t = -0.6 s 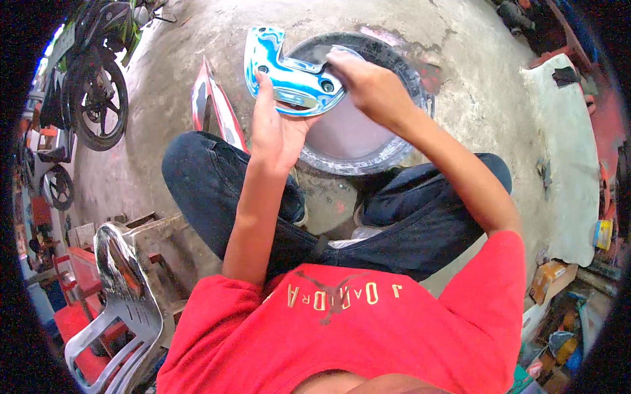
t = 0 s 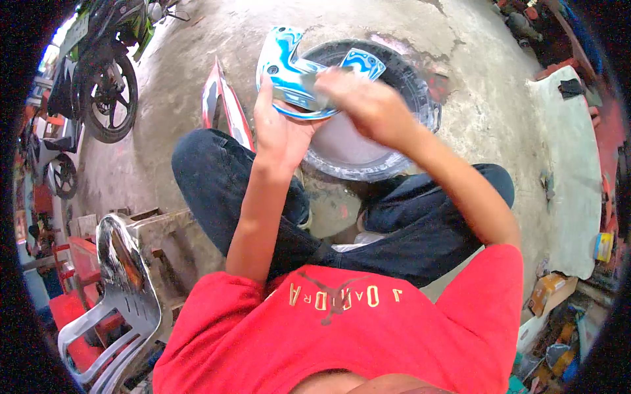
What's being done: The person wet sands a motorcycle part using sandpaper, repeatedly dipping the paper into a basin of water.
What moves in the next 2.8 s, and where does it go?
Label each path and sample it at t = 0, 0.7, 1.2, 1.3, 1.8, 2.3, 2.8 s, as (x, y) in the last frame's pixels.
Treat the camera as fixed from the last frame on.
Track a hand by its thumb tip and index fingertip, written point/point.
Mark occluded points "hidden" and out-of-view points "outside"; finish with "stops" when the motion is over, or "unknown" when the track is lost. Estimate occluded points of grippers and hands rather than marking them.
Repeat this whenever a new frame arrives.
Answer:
blue and white curved motorcycle part: (299, 84) (314, 95) (316, 86) (318, 86) (333, 100) (317, 83) (314, 81)
small dark sandpaper piece: (317, 89) (369, 102) (343, 141) (350, 142) (372, 80) (320, 100) (317, 103)
left hand: (259, 77)/(298, 65) (319, 92)/(316, 83) (301, 73)/(312, 73) (301, 73)/(313, 71) (316, 76)/(327, 75) (291, 75)/(316, 69) (283, 75)/(312, 68)
right hand: (351, 104)/(323, 84) (371, 107)/(369, 103) (344, 146)/(349, 140) (345, 139)/(349, 134) (373, 81)/(377, 79) (343, 110)/(328, 90) (338, 118)/(324, 96)

